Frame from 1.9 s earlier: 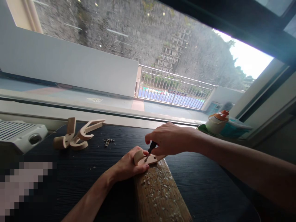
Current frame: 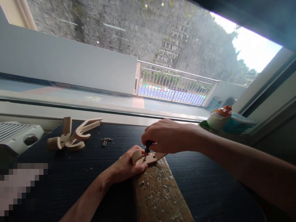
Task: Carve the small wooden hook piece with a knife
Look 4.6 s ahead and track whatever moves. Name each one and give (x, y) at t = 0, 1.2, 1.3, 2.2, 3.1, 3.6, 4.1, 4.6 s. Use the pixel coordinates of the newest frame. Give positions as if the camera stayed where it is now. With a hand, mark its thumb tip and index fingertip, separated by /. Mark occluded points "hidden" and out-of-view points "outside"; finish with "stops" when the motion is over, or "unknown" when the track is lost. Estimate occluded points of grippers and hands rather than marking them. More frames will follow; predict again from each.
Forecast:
small black-handled screwdriver: (148, 147) (150, 147) (150, 149) (151, 149) (153, 147) (149, 148) (150, 149) (148, 154)
right hand: (153, 147)/(150, 150) (154, 144)/(154, 148) (153, 144)/(156, 148) (148, 141)/(157, 145) (154, 152)/(151, 148) (150, 149)/(153, 152) (157, 148)/(154, 151) (148, 151)/(154, 149)

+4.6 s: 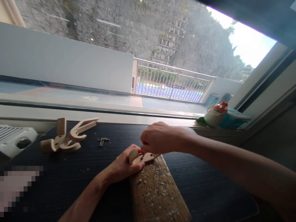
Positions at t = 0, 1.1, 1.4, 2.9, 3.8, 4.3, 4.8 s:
small black-handled screwdriver: (144, 152) (146, 145) (145, 146) (144, 148) (159, 142) (157, 145) (154, 150)
left hand: (143, 163)/(144, 157) (144, 164)/(144, 156) (144, 164)/(145, 155) (144, 163)/(145, 155) (144, 162)/(148, 156) (145, 162)/(148, 155) (145, 160)/(147, 148)
right hand: (144, 150)/(150, 148) (150, 148)/(144, 146) (151, 143)/(148, 147) (146, 141)/(146, 146) (157, 132)/(161, 136) (157, 139)/(158, 142) (152, 138)/(153, 141)

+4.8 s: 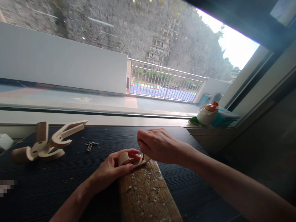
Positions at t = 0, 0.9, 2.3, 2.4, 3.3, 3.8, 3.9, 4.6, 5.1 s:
small black-handled screwdriver: (143, 154) (147, 148) stops
left hand: (135, 165)/(138, 151) (136, 162)/(139, 155) (136, 162)/(139, 155) (136, 162)/(139, 155) (137, 160)/(140, 157) stops
right hand: (141, 141)/(143, 144) (146, 146)/(148, 147) (151, 145)/(147, 147) (150, 144)/(147, 146) (150, 142)/(148, 145) (148, 146)/(149, 143) (152, 146)/(146, 147) (145, 147)/(149, 143) (150, 148)/(150, 149)

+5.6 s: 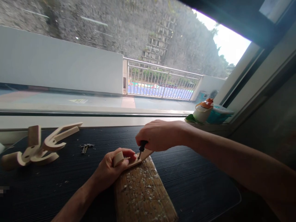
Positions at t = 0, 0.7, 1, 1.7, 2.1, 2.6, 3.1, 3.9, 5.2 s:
right hand: (150, 145)/(143, 148) (148, 145)/(140, 145) (147, 144)/(143, 146) (146, 142)/(143, 147) (140, 143)/(143, 144) (146, 142)/(144, 147) (141, 141)/(148, 144) (135, 139)/(143, 140) (150, 145)/(148, 149)

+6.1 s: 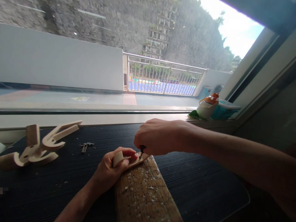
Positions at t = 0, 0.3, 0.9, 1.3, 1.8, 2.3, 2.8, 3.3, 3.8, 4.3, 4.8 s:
small black-handled screwdriver: (142, 149) (141, 147) (158, 131) (160, 137) (160, 137) (171, 150) (152, 162) (141, 167) (141, 168) (136, 173) (129, 177)
curved wooden hook with two holes: (135, 162) (135, 161) (135, 161) (136, 160) (136, 160) (143, 171) (141, 173) (138, 175) (139, 175) (138, 175) (135, 176)
left hand: (133, 159)/(136, 155) (133, 158)/(136, 154) (131, 170)/(135, 152) (134, 167)/(137, 155) (135, 168)/(139, 156) (133, 193)/(140, 155) (133, 192)/(143, 169) (133, 189)/(141, 173) (134, 189)/(142, 174) (137, 185)/(140, 174) (134, 184)/(136, 182)
right hand: (148, 148)/(149, 151) (145, 147)/(147, 150) (161, 130)/(155, 131) (156, 144)/(153, 142) (156, 145)/(153, 143) (175, 154)/(164, 151) (159, 165)/(152, 167) (148, 170)/(146, 174) (150, 170)/(151, 173) (145, 170)/(145, 174) (140, 168)/(145, 172)

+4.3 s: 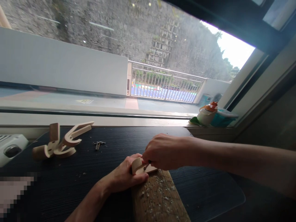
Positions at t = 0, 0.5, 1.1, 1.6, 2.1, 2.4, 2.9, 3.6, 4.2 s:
small black-handled screwdriver: (148, 165) (142, 168) (147, 162) (145, 163) (146, 167) (148, 164) (147, 165) stops
curved wooden hook with two holes: (147, 169) (144, 170) (146, 169) (147, 168) (145, 169) (144, 170) (136, 175) (141, 170) (141, 171)
left hand: (147, 176)/(148, 168) (144, 175)/(145, 175) (144, 175)/(148, 170) (145, 175)/(150, 169) (146, 174)/(145, 167) (148, 172)/(145, 167) (145, 174)/(142, 172) (146, 172)/(143, 170) (147, 170)/(145, 165)
right hand: (155, 162)/(154, 166) (151, 160)/(155, 164) (148, 166)/(148, 159) (149, 156)/(153, 159) (151, 158)/(151, 163) (149, 162)/(150, 160) (149, 165)/(151, 172) (149, 159)/(151, 164) (146, 161)/(149, 159)

